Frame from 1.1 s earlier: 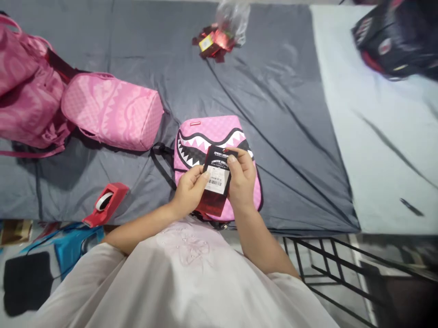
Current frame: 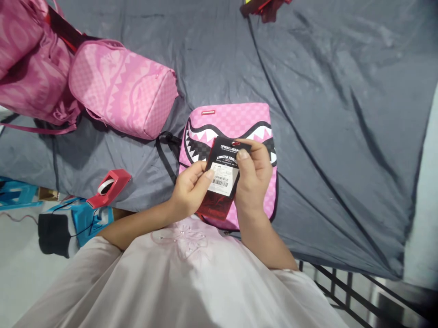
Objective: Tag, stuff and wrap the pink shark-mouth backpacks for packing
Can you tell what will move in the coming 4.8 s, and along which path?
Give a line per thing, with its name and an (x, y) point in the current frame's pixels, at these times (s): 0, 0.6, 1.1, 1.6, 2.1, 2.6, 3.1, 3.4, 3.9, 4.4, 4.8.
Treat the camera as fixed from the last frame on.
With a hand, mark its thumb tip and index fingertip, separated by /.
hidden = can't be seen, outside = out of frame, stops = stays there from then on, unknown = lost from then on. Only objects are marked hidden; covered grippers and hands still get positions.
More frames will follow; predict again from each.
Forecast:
black and red hang tag: (221, 179) (219, 186) (220, 186) (218, 186) (216, 186) (215, 186) (214, 184) (212, 184) stops
left hand: (219, 171)/(217, 177) (216, 178)/(215, 182) (218, 179)/(214, 183) (215, 178)/(214, 182) (215, 176)/(211, 181) (214, 176)/(211, 181) (212, 175)/(211, 180) (210, 175)/(209, 179) (209, 176)/(207, 179) stops
right hand: (239, 150)/(236, 144) (237, 155)/(236, 149) (238, 155)/(235, 150) (236, 155)/(234, 149) (232, 154)/(230, 149) (231, 154)/(229, 149) (230, 154)/(229, 148) (229, 155)/(228, 149) (227, 156)/(226, 150) (226, 156)/(225, 150) (226, 159)/(226, 152)

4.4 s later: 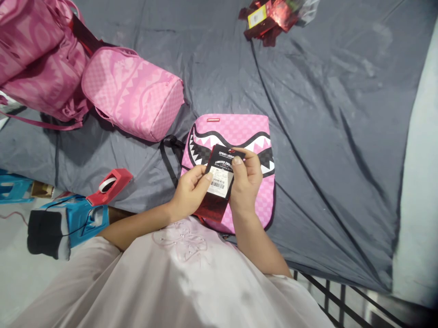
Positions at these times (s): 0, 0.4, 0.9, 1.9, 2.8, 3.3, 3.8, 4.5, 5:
black and red hang tag: (218, 183) (217, 182) (221, 228) (278, 287) (216, 289) (178, 270) (164, 252) (169, 264) (162, 257)
left hand: (218, 173)/(214, 179) (215, 175)/(214, 178) (214, 220)/(218, 220) (228, 262)/(229, 252) (212, 271)/(214, 261) (180, 251)/(180, 247) (170, 236)/(171, 231) (140, 190)/(139, 189) (161, 223)/(163, 221)
right hand: (234, 158)/(233, 153) (234, 161)/(234, 155) (258, 222)/(257, 209) (319, 299)/(312, 283) (217, 287)/(218, 276) (174, 261)/(177, 258) (161, 240)/(166, 238) (165, 242)/(167, 244) (159, 236)/(163, 239)

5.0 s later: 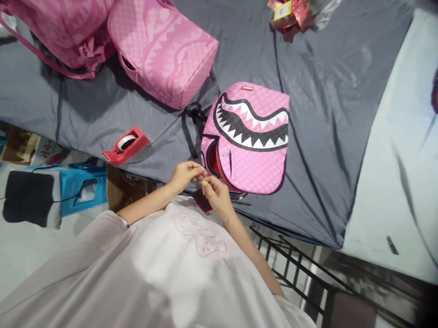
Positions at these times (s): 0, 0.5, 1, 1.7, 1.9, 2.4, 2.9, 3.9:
black and red hang tag: (203, 200) (216, 213) (225, 222) (221, 214) (229, 221) (230, 217) (232, 221) (217, 205)
left hand: (206, 168)/(202, 171) (194, 170)/(191, 167) (195, 178)/(194, 181) (201, 192)/(199, 194) (194, 180)/(191, 184) (222, 190)/(224, 188) (225, 192)/(220, 195) (197, 166)/(199, 162)
right hand: (202, 181)/(202, 186) (210, 197)/(210, 203) (217, 207)/(216, 214) (222, 207)/(221, 215) (229, 208)/(226, 215) (233, 205)/(228, 209) (232, 207)/(222, 204) (223, 199)/(218, 200)

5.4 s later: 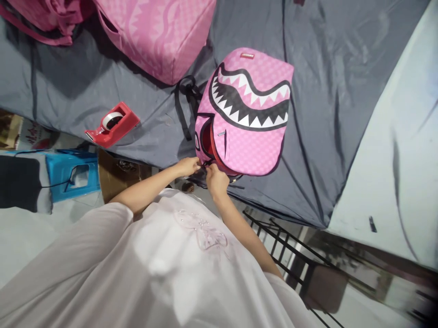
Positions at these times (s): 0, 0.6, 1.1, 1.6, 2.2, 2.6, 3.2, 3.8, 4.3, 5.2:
left hand: (199, 168)/(202, 168) (192, 165)/(192, 161) (199, 164)/(199, 165) (204, 166)/(202, 166) (200, 169)/(199, 170) stops
right hand: (210, 168)/(210, 170) (208, 163)/(208, 163) (204, 166)/(202, 165) (204, 168)/(203, 168) (204, 169)/(201, 170) (202, 173)/(199, 174) (201, 173)/(198, 176) (201, 174)/(199, 176) (200, 172)/(200, 173) (198, 168)/(201, 166)

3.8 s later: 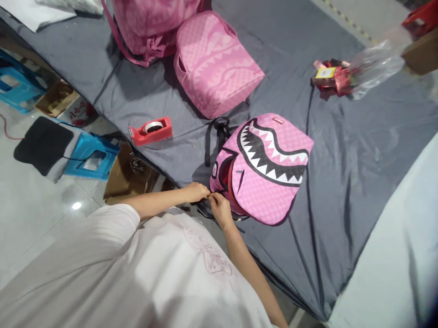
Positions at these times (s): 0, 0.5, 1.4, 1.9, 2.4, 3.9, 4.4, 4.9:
clear printed plastic bag: (138, 166) (138, 166) (138, 166) (138, 166) (138, 166) (138, 166) (140, 162) (118, 185)
left hand: (207, 197)/(207, 199) (208, 196)/(208, 197) (209, 196)/(208, 195) (207, 193)/(208, 194) (208, 196)/(208, 196) (158, 235)/(152, 229) (161, 237)/(155, 235) (122, 212)/(128, 210)
right hand: (211, 198)/(208, 200) (212, 196)/(210, 197) (211, 191)/(214, 192) (210, 189)/(213, 190) (211, 191)/(213, 191) (134, 184)/(131, 183) (134, 168)/(136, 166) (132, 189)/(130, 191)

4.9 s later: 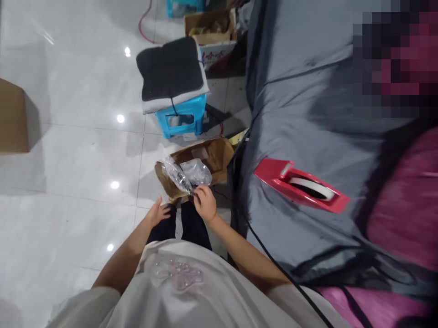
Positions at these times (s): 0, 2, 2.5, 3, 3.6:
clear printed plastic bag: (186, 174) outside outside outside outside
left hand: (163, 197)/(167, 196) outside outside outside outside
right hand: (195, 195)/(190, 193) outside outside outside outside

